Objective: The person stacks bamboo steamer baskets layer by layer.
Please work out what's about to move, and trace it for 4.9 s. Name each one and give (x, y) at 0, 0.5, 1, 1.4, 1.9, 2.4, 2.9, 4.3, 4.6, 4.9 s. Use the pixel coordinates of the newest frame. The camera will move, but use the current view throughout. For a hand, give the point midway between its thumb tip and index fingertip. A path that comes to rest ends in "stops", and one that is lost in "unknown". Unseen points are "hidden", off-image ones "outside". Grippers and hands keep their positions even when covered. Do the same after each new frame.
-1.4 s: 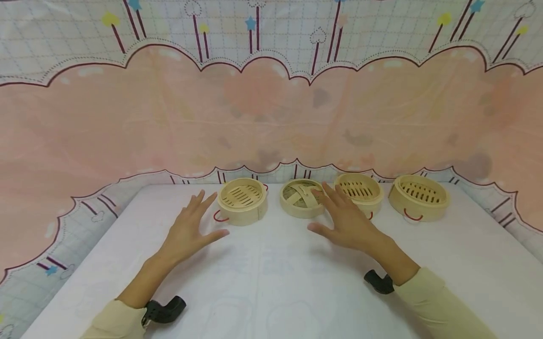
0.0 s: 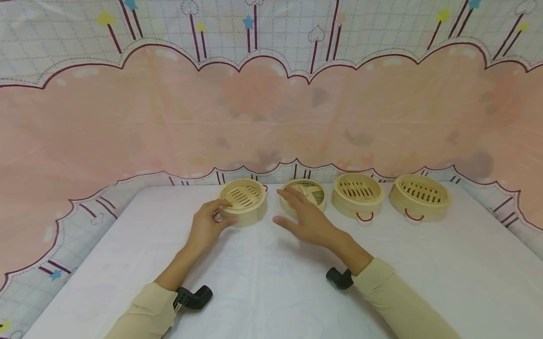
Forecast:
bamboo steamer basket with red handles: (243, 202) (242, 207) (248, 217) (249, 221) (253, 231) (263, 241) stops
left hand: (228, 213) (223, 215) (226, 226) (224, 229) (225, 238) (234, 247) (236, 247) (232, 243) stops
right hand: (270, 205) (268, 207) (263, 213) (264, 218) (269, 233) (279, 246) (280, 246) (288, 232) (301, 217) (319, 202)

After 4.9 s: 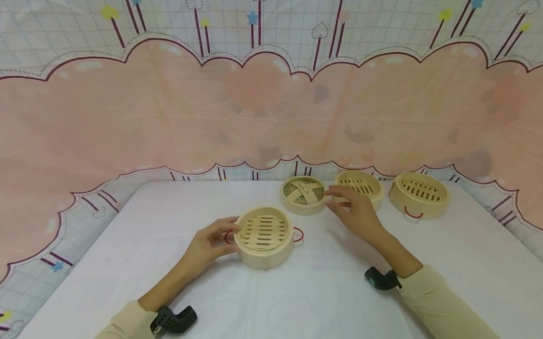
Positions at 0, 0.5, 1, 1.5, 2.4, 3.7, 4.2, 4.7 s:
bamboo steamer basket with red handles: (359, 192) (359, 192) (359, 192) (359, 192) (356, 193) (351, 183) (342, 183) (333, 185)
right hand: (320, 199) (350, 186) (355, 190) (358, 197) (357, 200) (355, 191) (347, 191) (340, 192)

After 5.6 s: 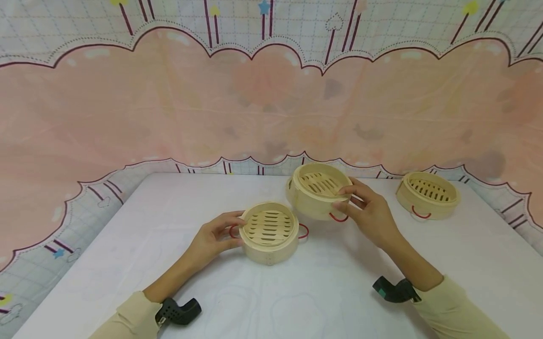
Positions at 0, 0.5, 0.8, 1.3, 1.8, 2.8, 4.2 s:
bamboo steamer basket with red handles: (269, 233) (269, 233) (268, 234) (268, 235) (267, 236) (266, 245) (266, 251)
bamboo steamer basket with red handles: (321, 191) (311, 198) (305, 205) (300, 206) (294, 205) (278, 210) (271, 214)
left hand: (239, 233) (239, 233) (238, 234) (237, 233) (237, 232) (236, 233) (234, 222)
right hand: (331, 200) (322, 208) (316, 215) (310, 215) (306, 214) (290, 218) (286, 221)

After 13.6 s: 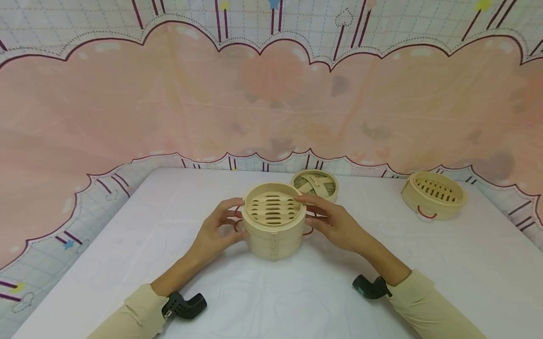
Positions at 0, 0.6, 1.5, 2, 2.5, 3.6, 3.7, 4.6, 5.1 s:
right hand: (295, 212) (295, 212) (296, 211) (295, 211) (296, 210) (334, 181) (344, 175) (412, 165) (436, 166)

